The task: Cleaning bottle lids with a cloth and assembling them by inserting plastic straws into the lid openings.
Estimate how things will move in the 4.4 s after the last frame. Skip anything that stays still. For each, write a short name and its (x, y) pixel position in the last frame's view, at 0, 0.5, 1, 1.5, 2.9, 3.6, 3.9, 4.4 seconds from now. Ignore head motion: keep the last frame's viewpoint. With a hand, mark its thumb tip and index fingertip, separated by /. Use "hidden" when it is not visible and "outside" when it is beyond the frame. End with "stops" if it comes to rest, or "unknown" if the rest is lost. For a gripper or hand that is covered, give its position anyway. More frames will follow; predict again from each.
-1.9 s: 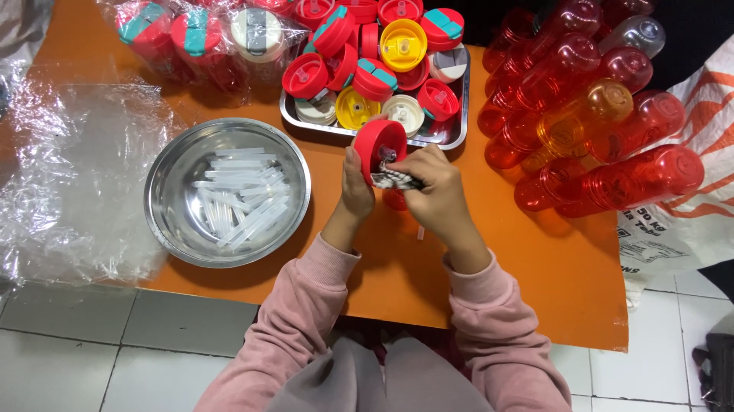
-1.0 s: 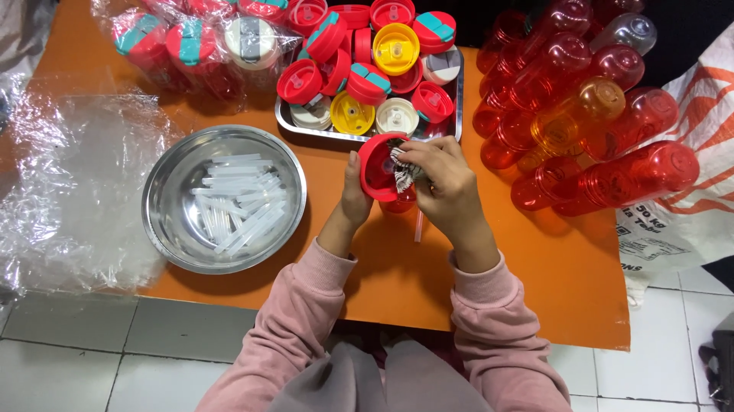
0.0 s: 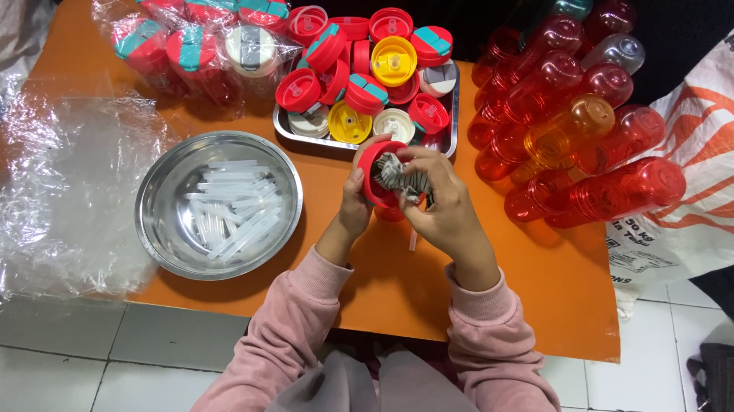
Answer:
green and white patterned cloth: (400, 177) (394, 188) (394, 186) (393, 185) (379, 201) (396, 189) (404, 185) (396, 193)
left hand: (356, 171)/(385, 134) (361, 180)/(393, 142) (367, 180)/(400, 149) (361, 172)/(396, 146) (345, 172)/(366, 134) (343, 159)/(372, 132) (348, 165)/(374, 136) (348, 170)/(363, 130)
right hand: (401, 190)/(404, 176) (399, 192)/(387, 174) (393, 199)/(381, 189) (390, 204)/(376, 190) (388, 219)/(370, 198) (407, 207)/(392, 199) (416, 201)/(401, 194) (390, 208)/(391, 197)

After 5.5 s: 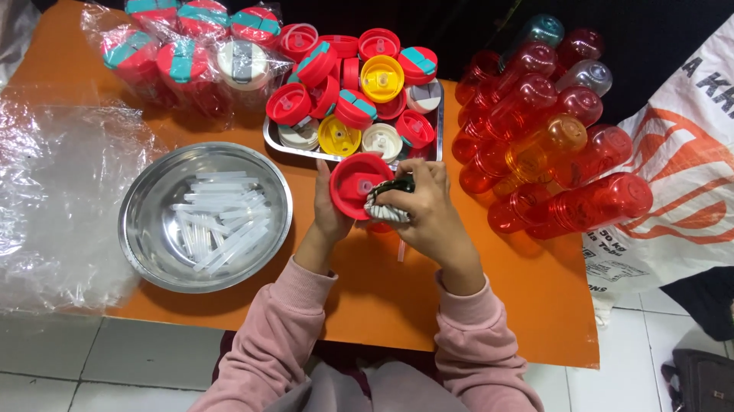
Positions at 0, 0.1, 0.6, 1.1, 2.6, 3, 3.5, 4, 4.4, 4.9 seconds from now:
red bottle lid with teal flaps: (361, 185) (367, 173) (363, 187) (366, 186) (367, 186) (368, 189) (374, 194) (370, 192) (364, 181) (365, 183)
green and white patterned cloth: (389, 199) (393, 195) (395, 189) (395, 192) (396, 191) (392, 187) (405, 187) (396, 177) (397, 199) (378, 207)
left hand: (312, 161)/(367, 163) (320, 166)/(374, 155) (326, 176)/(365, 152) (330, 170)/(368, 152) (333, 165)/(371, 152) (333, 177)/(370, 156) (340, 182)/(379, 161) (335, 182)/(374, 158) (327, 178)/(356, 150) (327, 179)/(358, 149)
right hand: (374, 213)/(380, 204) (377, 207)/(383, 198) (407, 201)/(389, 193) (410, 211)/(390, 198) (392, 204)/(387, 193) (385, 198)/(384, 192) (402, 193)/(401, 181) (393, 190)/(386, 189) (389, 209)/(384, 203) (370, 211)/(374, 205)

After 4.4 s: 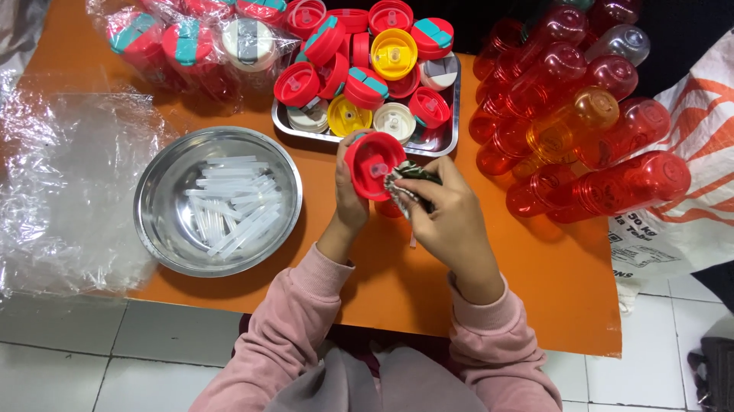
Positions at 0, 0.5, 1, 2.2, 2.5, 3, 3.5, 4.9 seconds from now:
red bottle lid with teal flaps: (375, 166) (377, 168) (390, 189) (384, 164) (386, 167) (392, 155) (392, 163) (379, 155)
green and white patterned cloth: (409, 184) (390, 193) (406, 170) (412, 167) (430, 163) (417, 163) (430, 162) (407, 166)
left hand: (337, 163)/(367, 133) (337, 164)/(369, 132) (359, 167)/(405, 150) (379, 197)/(373, 157) (368, 196)/(377, 157) (399, 191)/(369, 135) (417, 198)/(379, 124) (410, 191)/(369, 119)
right hand: (401, 195)/(396, 188) (382, 197)/(386, 190) (407, 178)/(392, 180) (415, 175)/(398, 172) (430, 162)/(426, 158) (421, 171)/(403, 172) (422, 168)/(417, 160) (400, 179)/(390, 165)

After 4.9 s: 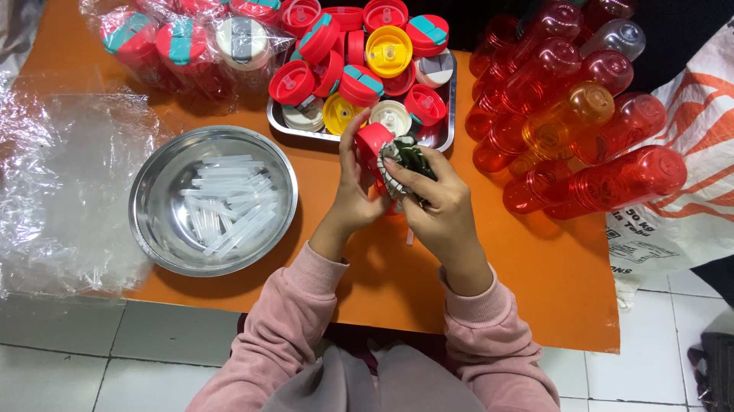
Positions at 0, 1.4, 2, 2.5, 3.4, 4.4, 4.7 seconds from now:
red bottle lid with teal flaps: (376, 153) (386, 166) (379, 150) (375, 147) (383, 168) (374, 156) (379, 162)
green and white patterned cloth: (404, 165) (399, 166) (399, 162) (400, 164) (411, 165) (413, 160) (421, 158)
left hand: (408, 190)/(366, 117) (410, 184)/(384, 131) (408, 181)/(364, 126) (408, 180)/(357, 117) (397, 177)/(384, 141) (361, 188)/(379, 121) (366, 197)/(384, 130)
right hand: (397, 178)/(386, 163) (400, 181)/(380, 168) (402, 175)/(380, 160) (395, 175)/(382, 166) (392, 180)/(393, 157) (426, 166)/(396, 155) (439, 165)/(411, 155)

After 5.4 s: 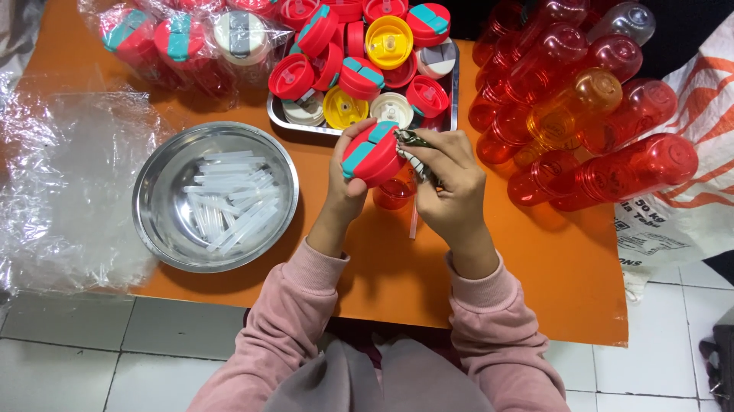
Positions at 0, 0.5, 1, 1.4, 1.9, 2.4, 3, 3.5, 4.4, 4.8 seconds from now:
red bottle lid with teal flaps: (373, 153) (370, 147) (363, 142) (378, 139) (377, 148) (380, 152) (382, 153) (384, 157) (388, 155) (379, 154)
green and white patterned cloth: (413, 152) (406, 151) (397, 156) (405, 160) (403, 166) (402, 159) (414, 160) (419, 149) (381, 185) (393, 188)
left hand: (349, 197)/(371, 120) (365, 188)/(358, 118) (365, 179)/(344, 118) (403, 178)/(356, 112) (409, 187)/(351, 116) (411, 184)/(369, 122) (409, 180)/(372, 130) (412, 198)/(372, 128) (405, 204)/(378, 130) (393, 198)/(362, 121)
right hand: (425, 158)/(401, 149) (420, 162)/(393, 153) (407, 161)/(390, 161) (412, 161)/(392, 158) (410, 171)/(392, 141) (412, 168)/(390, 151) (417, 167)/(401, 153) (424, 158)/(408, 138) (388, 188)/(368, 182) (404, 190)/(381, 188)

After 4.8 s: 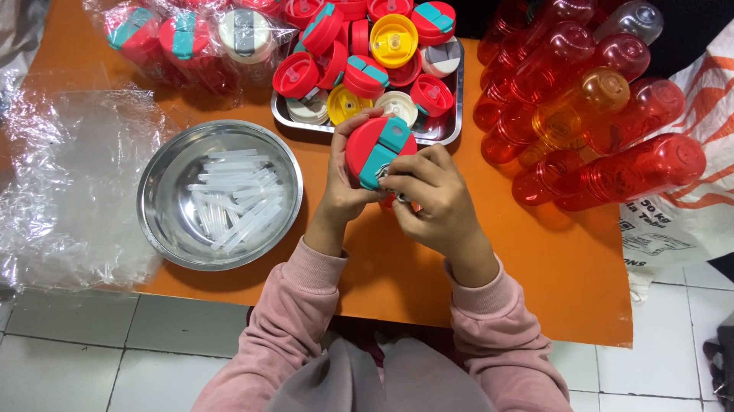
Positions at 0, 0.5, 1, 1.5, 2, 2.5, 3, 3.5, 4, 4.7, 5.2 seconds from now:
red bottle lid with teal flaps: (381, 152) (388, 166) (371, 158) (370, 166) (380, 172) (366, 187) (364, 189) (359, 170) (350, 163) (359, 160) (355, 159)
green and white patterned cloth: (395, 187) (437, 150) (419, 167) (401, 153) (431, 199) (422, 214) (420, 214) (416, 198) (371, 191) (384, 167) (378, 164)
left hand: (395, 196)/(364, 119) (360, 180)/(386, 117) (319, 152)/(387, 135) (340, 161)/(387, 149) (351, 152)/(407, 160) (330, 166)/(403, 162) (327, 173)/(403, 168) (321, 156)/(390, 143) (304, 153)/(375, 104) (329, 161)/(371, 126) (327, 156)/(369, 127)
right hand: (405, 188)/(383, 186) (443, 147)/(425, 125) (392, 177)/(393, 158) (389, 166)/(391, 160) (409, 155)/(398, 155) (391, 199)/(381, 189) (386, 202)/(379, 196) (401, 181)/(400, 153) (373, 197)/(361, 208) (384, 178)/(368, 182) (382, 178)/(367, 187)

